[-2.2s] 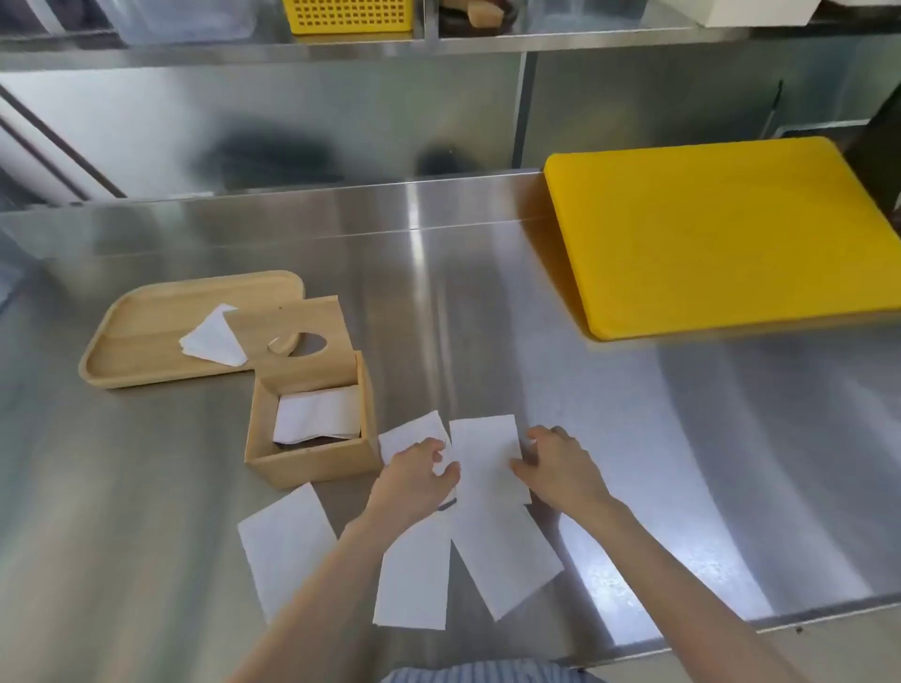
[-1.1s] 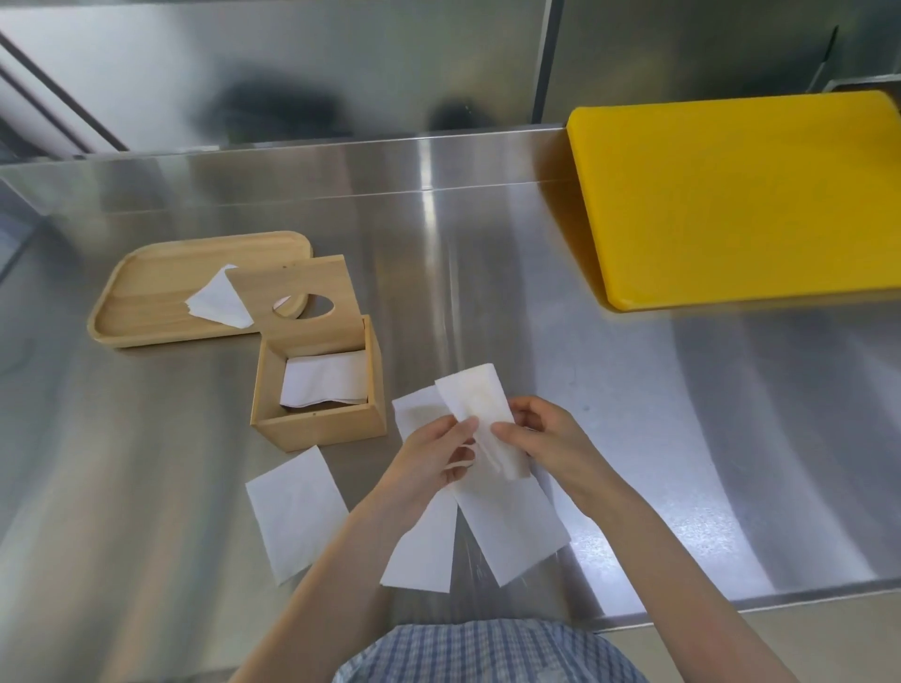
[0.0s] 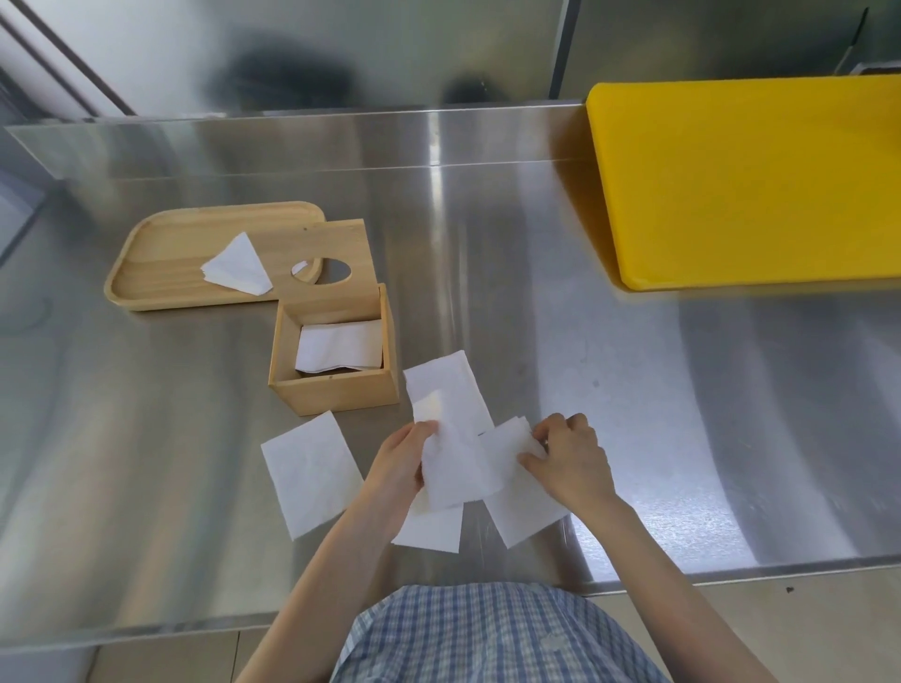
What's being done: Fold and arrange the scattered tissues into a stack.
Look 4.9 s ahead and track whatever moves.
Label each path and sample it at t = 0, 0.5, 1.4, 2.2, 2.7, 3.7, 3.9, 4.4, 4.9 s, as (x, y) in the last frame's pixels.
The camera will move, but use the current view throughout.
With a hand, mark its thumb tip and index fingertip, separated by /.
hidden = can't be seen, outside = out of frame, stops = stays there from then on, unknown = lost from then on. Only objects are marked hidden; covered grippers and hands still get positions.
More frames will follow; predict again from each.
white tissue: (520, 486) (526, 461) (478, 444) (435, 453) (422, 452) hidden hidden hidden hidden
white tissue: (446, 383) (446, 383) (446, 383) (446, 383) (445, 384) (442, 436) (446, 440) (426, 450) (366, 461)
left hand: (436, 419)/(445, 428) (425, 422)/(434, 430) (430, 406)/(458, 410) (413, 439)/(421, 437) (401, 441)/(408, 441) (408, 421)/(440, 422) (406, 417)/(444, 417) (408, 441)/(419, 431) (355, 444)/(366, 430)
right hand: (523, 448)/(538, 430) (530, 429)/(525, 428) (487, 415)/(488, 407) (480, 391)/(489, 381) (468, 395)/(476, 390) (464, 435)/(465, 430) (464, 441)/(466, 436) (451, 441)/(453, 446) (447, 470)/(467, 442)

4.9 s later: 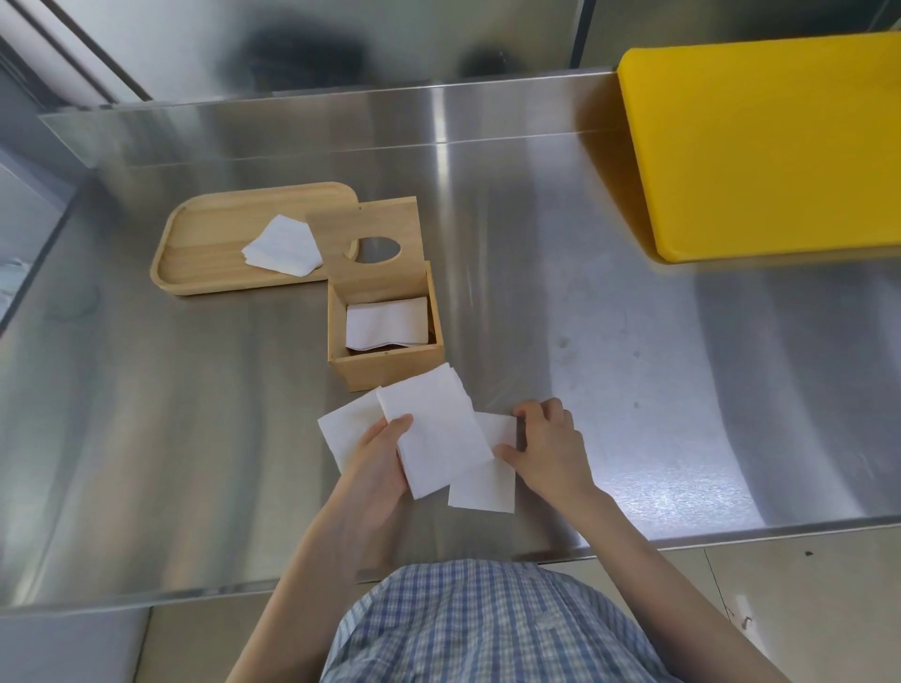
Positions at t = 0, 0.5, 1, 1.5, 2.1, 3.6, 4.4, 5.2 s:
white tissue: (435, 430) (395, 443) (344, 474) hidden hidden hidden hidden hidden
white tissue: (486, 469) (483, 448) (377, 441) (319, 481) (280, 487) (261, 458) hidden hidden
white tissue: (349, 427) (349, 427) (349, 427) hidden hidden (371, 389) (326, 441) (289, 398)
left hand: (414, 417)/(424, 403) (386, 424)/(396, 406) (363, 435)/(385, 420) (322, 433)/(359, 425) (308, 458)/(325, 450) (279, 435)/(304, 427) (270, 409)/(311, 407) (253, 394)/(277, 378)
right hand: (498, 440)/(514, 414) (507, 430)/(509, 409) (412, 406)/(414, 374) (356, 440)/(373, 407) (325, 436)/(342, 406) (368, 383)/(363, 376) (322, 430)/(333, 425) (303, 419)/(308, 428)

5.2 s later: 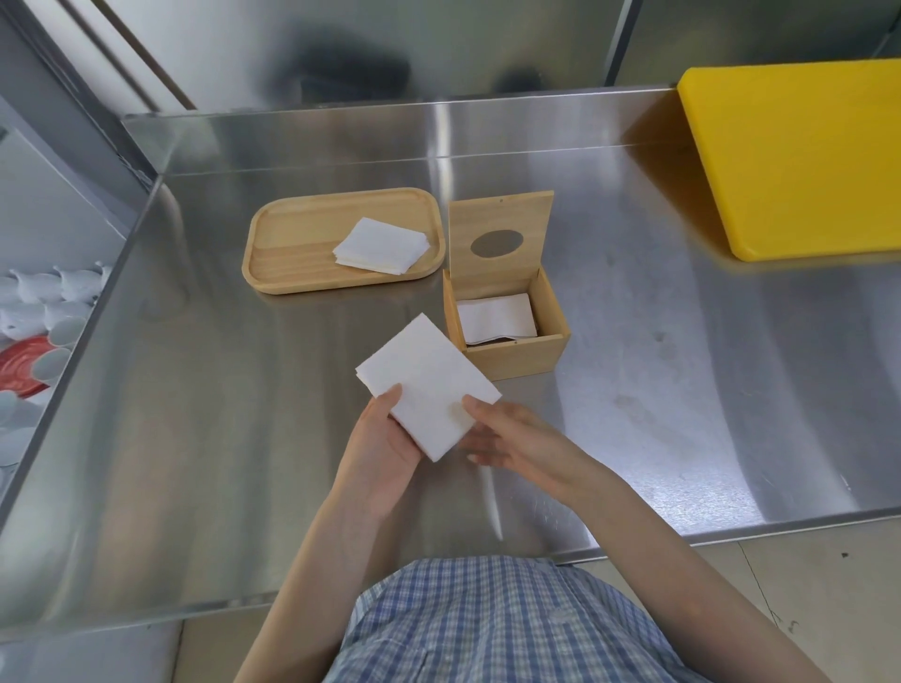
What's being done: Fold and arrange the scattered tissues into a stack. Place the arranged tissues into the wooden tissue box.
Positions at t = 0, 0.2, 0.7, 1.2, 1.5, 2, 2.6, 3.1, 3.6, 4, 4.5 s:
white tissue: (428, 386) (432, 382) (474, 375) (507, 319) (503, 308) (497, 317) (505, 319) (503, 314) (494, 318) stops
left hand: (404, 381)/(427, 364) (409, 378)/(430, 359) (423, 362)/(434, 365) (459, 316)/(455, 333) (461, 299)/(448, 302) (458, 316)/(453, 305) (485, 315)/(475, 320) (490, 316)/(484, 328) (428, 278)/(435, 272) (365, 262)/(374, 257) (337, 237)/(343, 235)
right hand: (458, 404)/(450, 415) (463, 410)/(449, 408) (512, 378)/(508, 370) (544, 303)/(555, 292) (540, 295)/(537, 291) (540, 302)/(531, 301) (532, 309)/(512, 307) (530, 318)/(512, 324) (483, 296)/(469, 268) (431, 282)/(429, 263) (385, 257)/(392, 248)

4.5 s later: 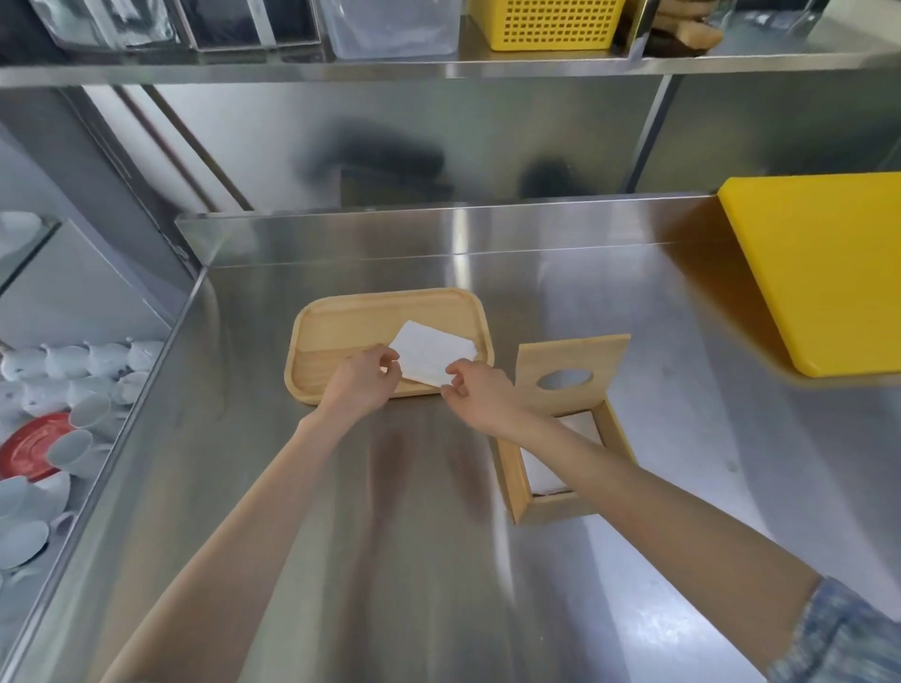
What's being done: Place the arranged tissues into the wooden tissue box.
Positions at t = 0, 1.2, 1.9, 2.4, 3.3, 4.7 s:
small stack of white tissues: (431, 352) (418, 350) (408, 369) (509, 444) (574, 452) (571, 453)
left hand: (391, 359)/(394, 351) (399, 348)/(384, 348) (395, 374)/(390, 341) (494, 451)/(483, 417) (527, 445)/(520, 464) (553, 459)/(532, 443)
right hand: (442, 383)/(446, 367) (434, 367)/(467, 323) (442, 379)/(446, 355) (553, 451)/(549, 430) (618, 431)/(619, 413) (606, 444)/(587, 433)

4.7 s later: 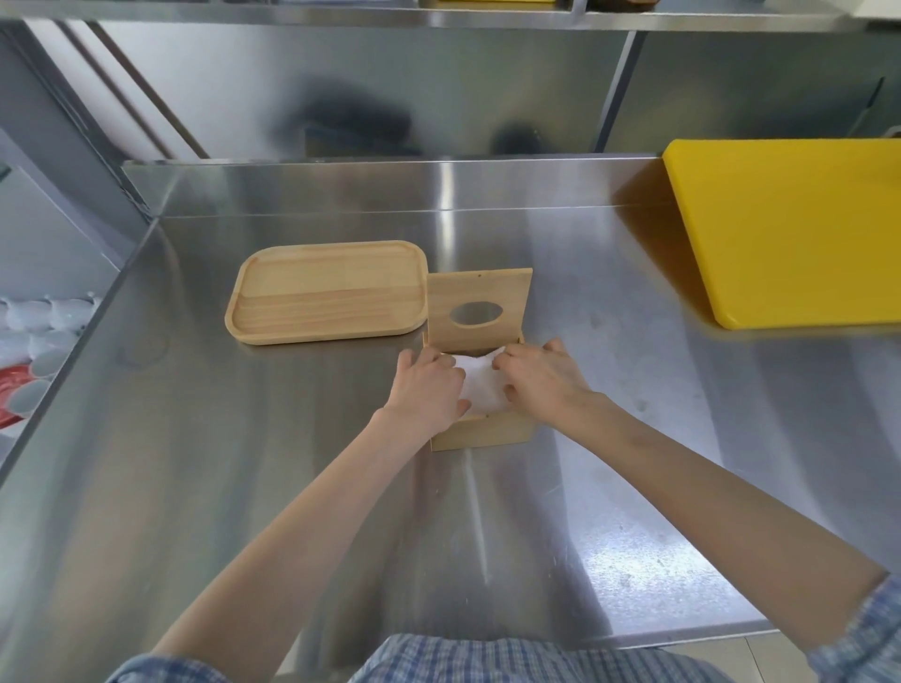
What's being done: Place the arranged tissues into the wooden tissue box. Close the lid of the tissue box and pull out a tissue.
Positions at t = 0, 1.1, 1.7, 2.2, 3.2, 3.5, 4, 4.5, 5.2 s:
wooden tissue box lid with oval hole: (476, 311) (477, 309) (478, 322) (479, 358) (479, 373) stops
left hand: (465, 390)/(451, 378) (435, 279)/(435, 252) (434, 309)/(441, 302) (444, 398)/(451, 380) (439, 419)/(443, 396) (430, 387)/(409, 368) (444, 384)/(427, 373) stops
right hand: (514, 376)/(502, 369) (520, 285)/(508, 257) (527, 307)/(517, 299) (526, 388)/(512, 362) (520, 412)/(508, 389) (501, 374)/(494, 366) (478, 372)/(471, 372) (466, 369)/(474, 372) (478, 359)/(477, 362)

